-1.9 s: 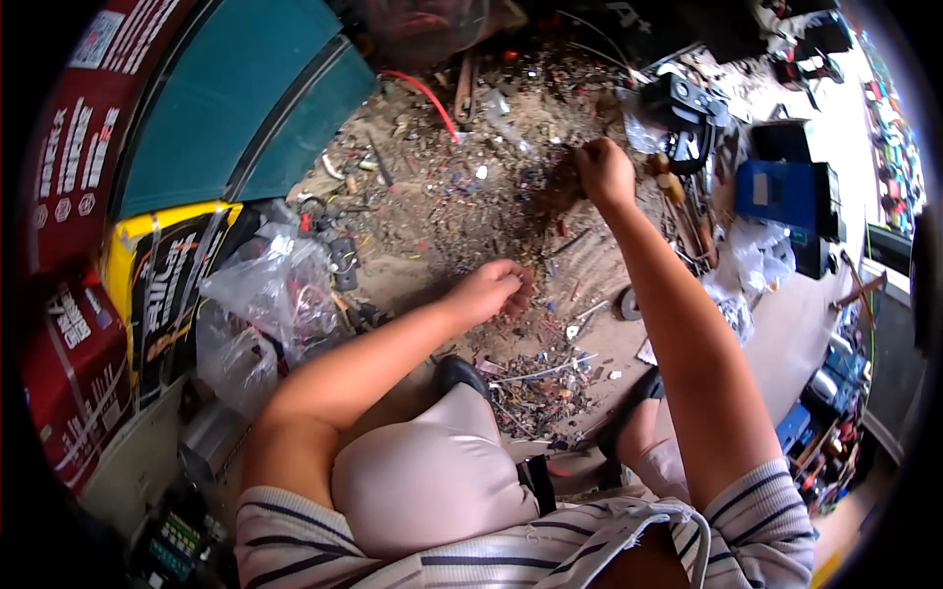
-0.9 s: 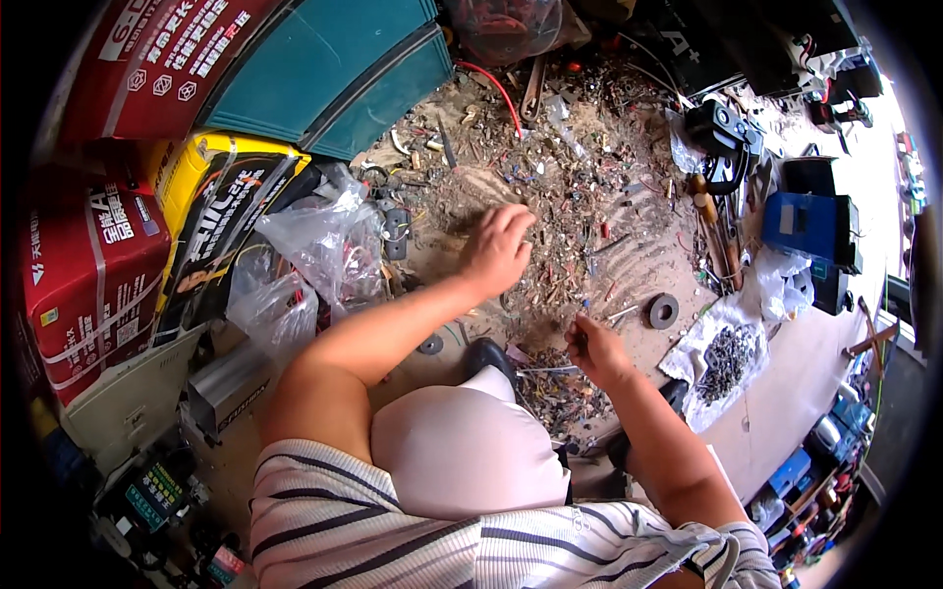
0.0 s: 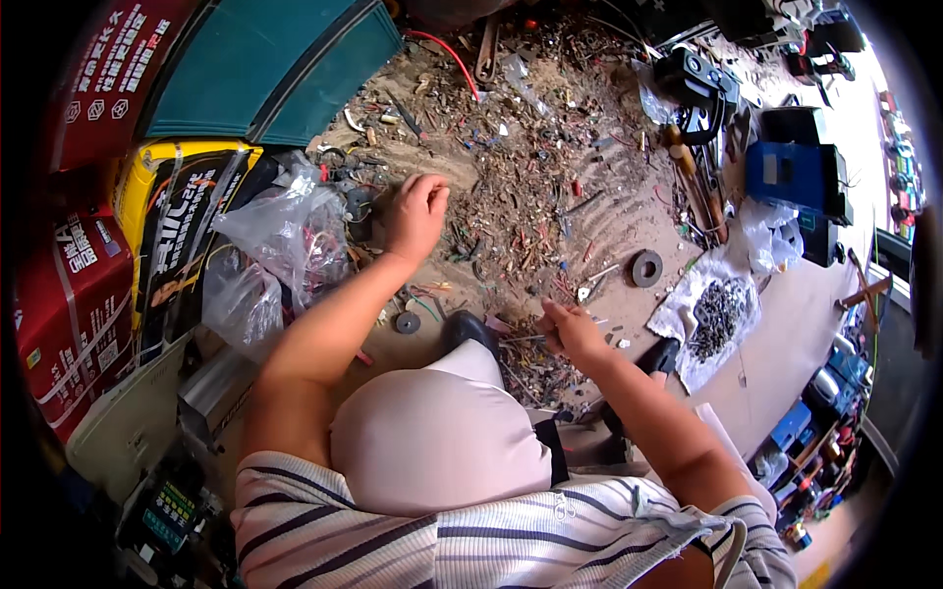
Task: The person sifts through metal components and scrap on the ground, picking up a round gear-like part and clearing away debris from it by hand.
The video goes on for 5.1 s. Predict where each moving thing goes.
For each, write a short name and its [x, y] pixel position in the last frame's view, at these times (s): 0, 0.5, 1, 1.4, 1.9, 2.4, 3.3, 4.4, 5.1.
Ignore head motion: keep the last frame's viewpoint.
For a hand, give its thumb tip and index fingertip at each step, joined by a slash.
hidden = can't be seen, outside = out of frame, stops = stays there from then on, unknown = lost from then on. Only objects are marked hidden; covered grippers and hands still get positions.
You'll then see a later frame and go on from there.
left hand: [444, 190]/[440, 181] [485, 218]/[483, 209] [478, 192]/[473, 187] [454, 183]/[450, 173] [463, 190]/[459, 182] [488, 191]/[490, 190] [507, 188]/[527, 198] [468, 159]/[459, 135] [516, 179]/[526, 154]
right hand: [547, 299]/[551, 327] [538, 304]/[543, 337] [531, 304]/[533, 335] [529, 303]/[532, 334] [529, 302]/[531, 330] [532, 303]/[532, 330] [577, 231]/[559, 236] [564, 216]/[555, 216] [582, 144]/[586, 137]

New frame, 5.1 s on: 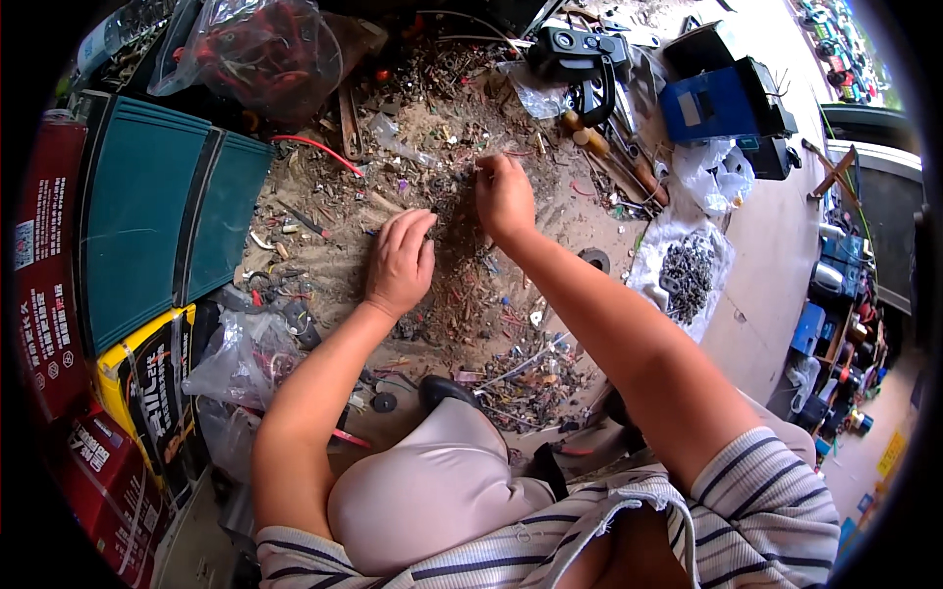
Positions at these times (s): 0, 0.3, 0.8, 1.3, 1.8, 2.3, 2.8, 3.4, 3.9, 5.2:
clear plastic strip: [405, 150] [405, 150] [405, 150] [405, 150] [405, 150] [405, 150] [405, 150] [469, 271] [463, 261] [473, 254]
thin dark metal blade: [302, 218] [302, 218] [302, 218] [302, 218] [302, 218] [302, 218] [302, 218] [302, 218] hidden [381, 207]
small shiny metal piece: hidden hidden [468, 139] [474, 190] [478, 140] hidden hidden hidden hidden hidden
left hand: [423, 238]/[423, 210] [422, 192]/[423, 161] [449, 241]/[451, 225] [465, 258]/[469, 243] [445, 236]/[451, 221] [488, 253]/[492, 224] [408, 209]/[385, 174] [460, 250]/[451, 212] [352, 207]/[335, 183] [452, 248]/[438, 209]
right hand: [477, 172]/[479, 162] [467, 177]/[472, 174] [471, 144]/[479, 131] [484, 177]/[468, 173] [467, 147]/[477, 140] [493, 99]/[484, 107] [489, 236]/[499, 236] [497, 250]/[505, 252] [497, 270]/[506, 274] [489, 261]/[497, 266]

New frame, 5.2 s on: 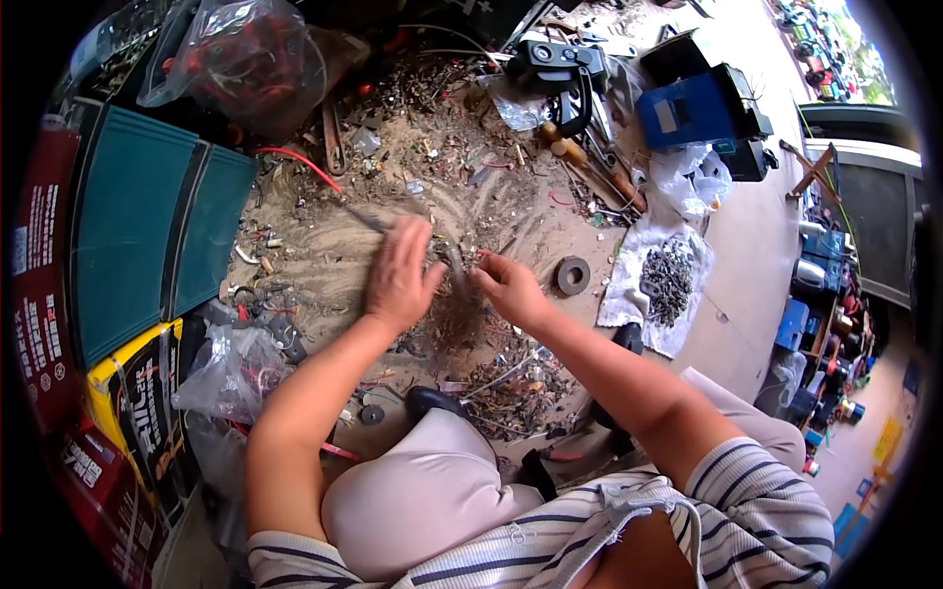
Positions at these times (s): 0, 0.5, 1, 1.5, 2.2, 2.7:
clear plastic strip: [457, 265] [533, 283] hidden hidden hidden hidden
left hand: [436, 260]/[421, 221] [467, 229]/[457, 186] [424, 219]/[407, 179] [523, 190]/[512, 142] [551, 256]/[564, 224] [559, 278]/[572, 249]
right hand: [472, 272]/[481, 276] [529, 229]/[532, 239] [507, 164]/[504, 153] [538, 237]/[530, 246] [603, 250]/[596, 243] [710, 188]/[704, 191]

